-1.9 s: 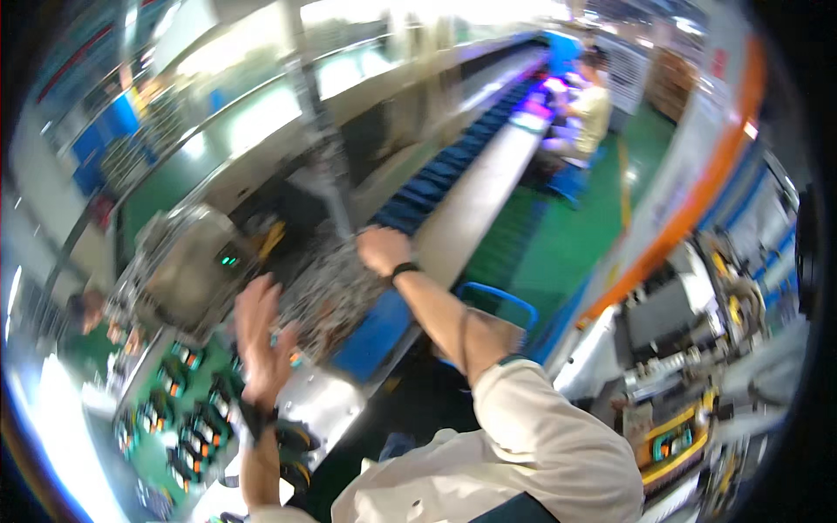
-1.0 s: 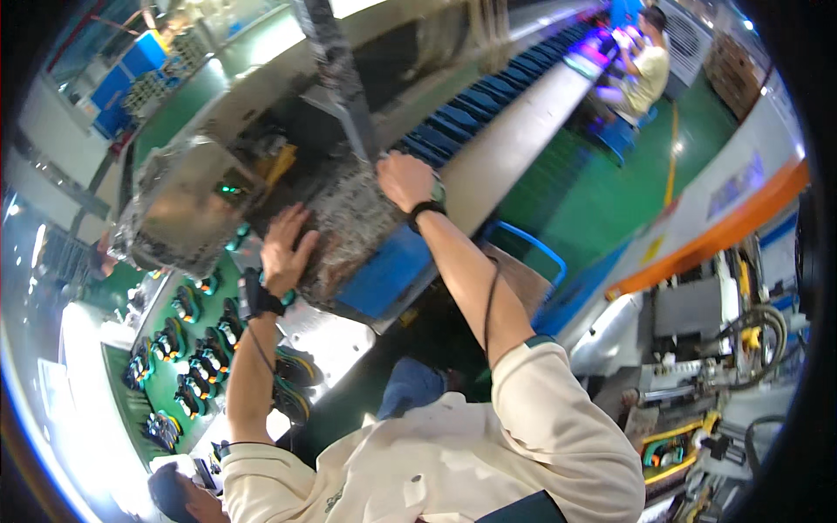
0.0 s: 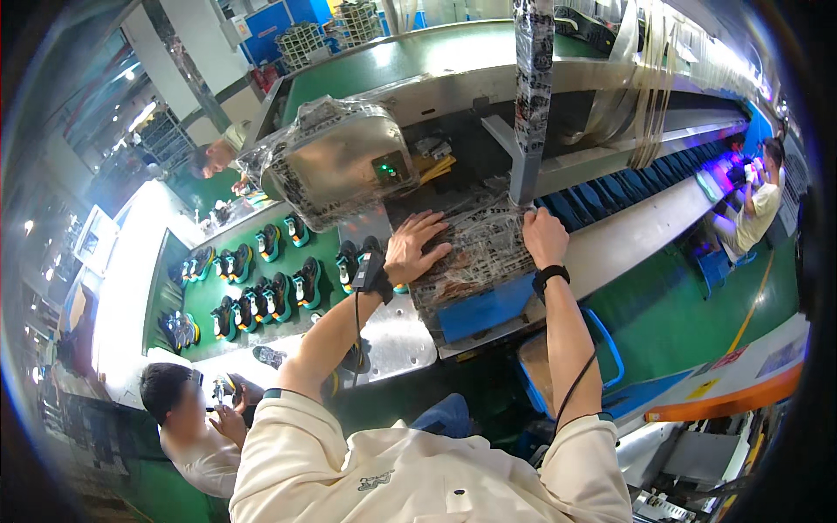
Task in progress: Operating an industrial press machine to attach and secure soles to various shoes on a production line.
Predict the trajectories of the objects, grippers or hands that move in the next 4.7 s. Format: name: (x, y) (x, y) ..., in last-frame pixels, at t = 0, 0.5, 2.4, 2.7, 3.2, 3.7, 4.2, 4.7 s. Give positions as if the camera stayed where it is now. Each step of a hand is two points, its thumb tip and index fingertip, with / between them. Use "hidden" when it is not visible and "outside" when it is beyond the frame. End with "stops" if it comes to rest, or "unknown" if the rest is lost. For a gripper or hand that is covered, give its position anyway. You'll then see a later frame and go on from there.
white and navy sneaker: (575, 25) (575, 25) (575, 25) (575, 25) (575, 25) (575, 25) (575, 25) (430, 50)
left hand: (449, 248)/(445, 224) (451, 247)/(447, 223) (450, 244)/(446, 224) (449, 246)/(445, 226) (447, 245)/(444, 224) (450, 254)/(449, 238) (446, 252)/(450, 247) (447, 267)/(449, 257)
right hand: (531, 212)/(540, 222) (533, 212)/(541, 221) (532, 212)/(541, 219) (529, 214)/(539, 222) (530, 211)/(539, 221) (538, 219)/(547, 223) (526, 204)/(535, 198) (392, 58)/(375, 21)

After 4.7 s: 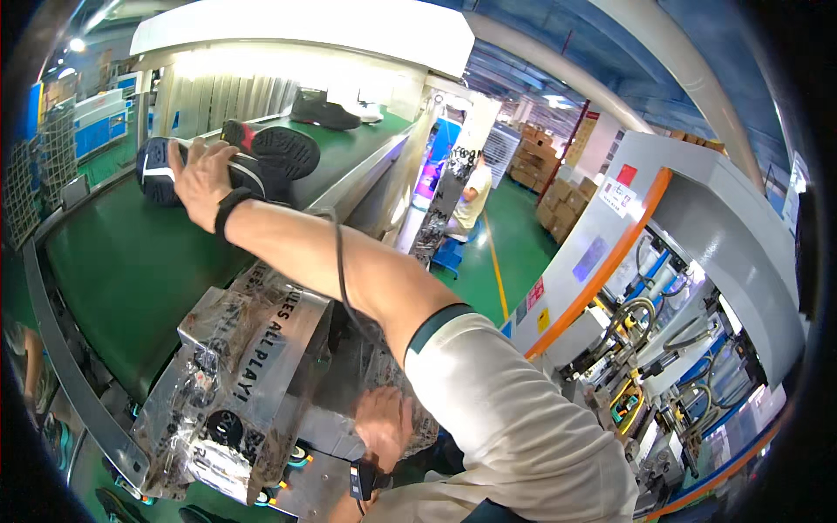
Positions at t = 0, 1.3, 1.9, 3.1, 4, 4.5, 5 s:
white and navy sneaker: (212, 175) (664, 334) (653, 432) (634, 404) (615, 409) (624, 406) (624, 406)
black sneaker with teal sole: (626, 407) (626, 407) (626, 407) (586, 398) (544, 384) (548, 407) (523, 450)
left hand: (407, 403)/(399, 396) (519, 377)/(506, 351) (633, 425)/(620, 429) (572, 402)/(571, 393) (526, 408)/(532, 392) (541, 414)/(525, 412) (521, 465)/(512, 463)
right hand: (192, 195)/(178, 133) (606, 392)/(632, 358) (638, 451)/(646, 444) (638, 392)/(645, 396) (617, 399)/(626, 400) (668, 373)/(676, 372) (691, 348)/(695, 339)

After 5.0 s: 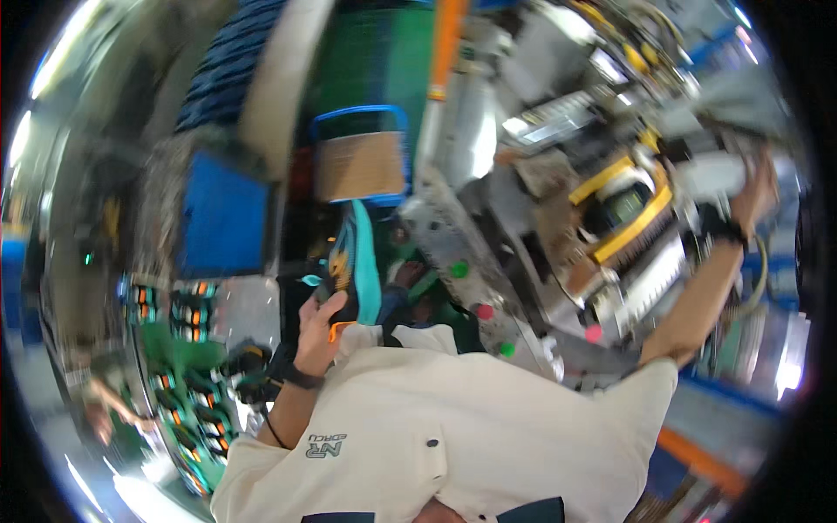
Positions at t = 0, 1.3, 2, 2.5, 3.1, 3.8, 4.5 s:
black sneaker with teal sole: (353, 268) (203, 354) hidden hidden hidden hidden hidden
left hand: (338, 296)/(341, 285) (196, 360)/(199, 356) (385, 279)/(404, 248) (431, 292)/(461, 271) (420, 281)/(454, 263) (430, 269)/(448, 225) (265, 263)/(246, 220)
right hand: (756, 160)/(764, 149) (484, 174)/(485, 164) (727, 142)/(751, 169) (746, 111)/(746, 110) (748, 137)/(750, 131) (661, 203)/(681, 195) (365, 131)/(368, 114)

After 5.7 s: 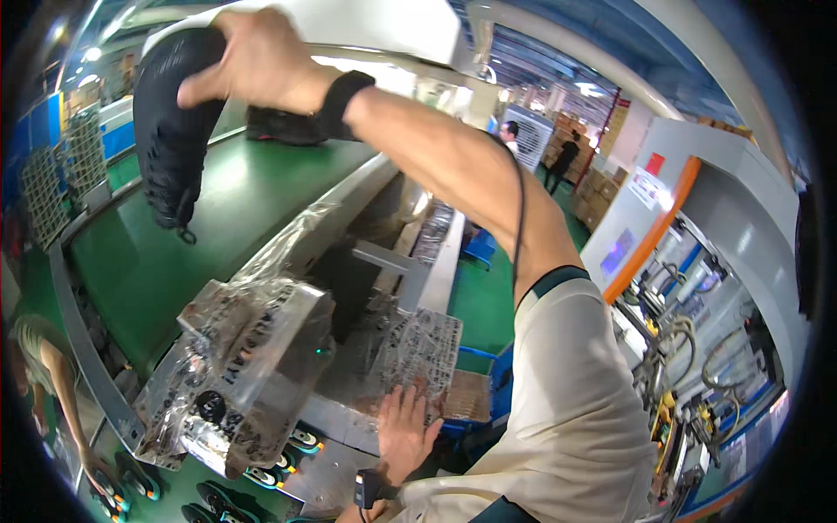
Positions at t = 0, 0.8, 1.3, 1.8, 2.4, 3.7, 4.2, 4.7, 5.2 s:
black sneaker with red sole accent: (177, 124) (610, 398) (660, 444) (683, 449) (647, 418) (646, 410) stops
black sneaker with teal and yellow sole: hidden (653, 410) (653, 410) (637, 410) (584, 376) (473, 487) (244, 498) (160, 446) hidden
left hand: (440, 421)/(422, 399) (592, 405)/(605, 409) (657, 427)/(650, 425) (634, 413)/(629, 402) (567, 377)/(557, 365) (462, 500)/(456, 497) (242, 507)/(243, 506) (165, 446)/(164, 450) (254, 456)/(260, 457)
right hand: (187, 107)/(214, 57) (654, 375)/(647, 365) (672, 450)/(678, 447) (693, 443)/(701, 444) (659, 398)/(666, 402) (576, 440)/(574, 430) (488, 379)/(484, 368) (426, 380)/(427, 364) (410, 391)/(412, 372)

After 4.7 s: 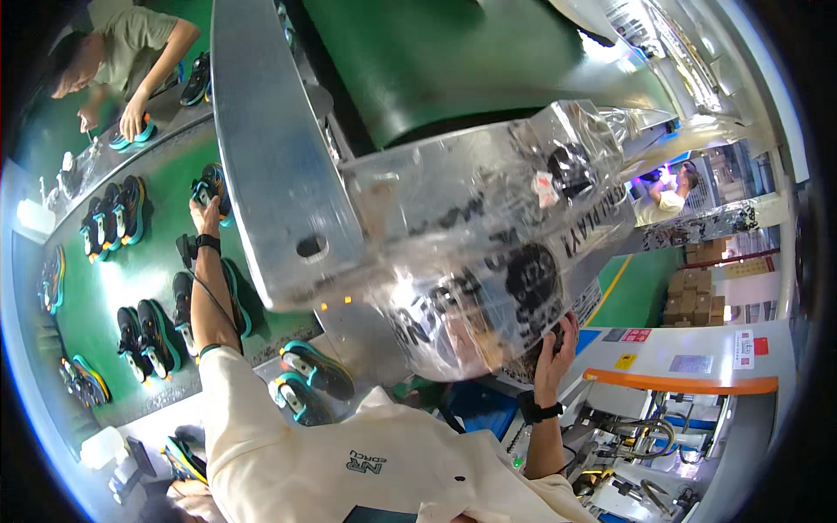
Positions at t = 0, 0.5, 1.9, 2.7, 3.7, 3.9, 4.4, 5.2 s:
black sneaker with red sole accent: hidden hidden hidden hidden outside outside outside (615, 443)
left hand: (217, 194)/(212, 197) (321, 265)/(323, 268) (486, 450)/(509, 455) (522, 468)/(537, 453) (552, 374)/(564, 346) (543, 373)/(555, 344) (538, 378)/(551, 353) (597, 399)/(594, 409)
right hand: (551, 329)/(559, 316) (528, 324)/(545, 312) (657, 485)/(657, 486) (647, 503)/(651, 502) (707, 302)/(717, 297) (657, 49)/(661, 38) outside (616, 468)/(643, 458)

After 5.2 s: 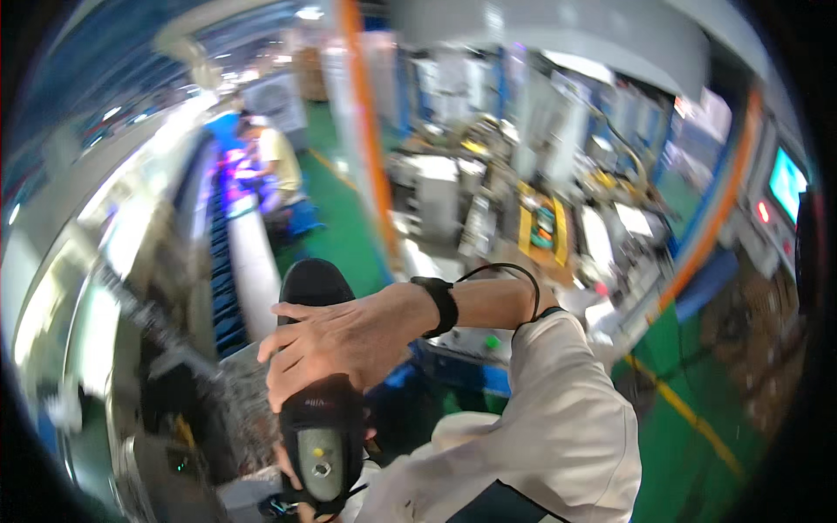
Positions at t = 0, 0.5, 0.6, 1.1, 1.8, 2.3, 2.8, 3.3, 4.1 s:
black sneaker with red sole accent: (320, 386) (547, 266) (574, 260) (620, 243) (538, 234) (539, 236) (537, 230) (537, 230) hidden
black sneaker with teal sole: (544, 225) (544, 225) (544, 225) (528, 223) (424, 269) (418, 312) (424, 433) outside outside
left hand: (260, 432)/(309, 391) (548, 291)/(526, 255) (560, 262)/(546, 247) (533, 229)/(522, 226) (399, 311)/(396, 286) (405, 349)/(398, 343) (425, 454)/(428, 455) outside outside
right hand: (345, 387)/(285, 395) (560, 270)/(565, 257) (590, 262)/(594, 252) (631, 239)/(643, 230) (534, 210)/(547, 207) (529, 224)/(543, 211) (490, 366)/(471, 361) (403, 423)/(380, 420) (409, 439)/(389, 431)

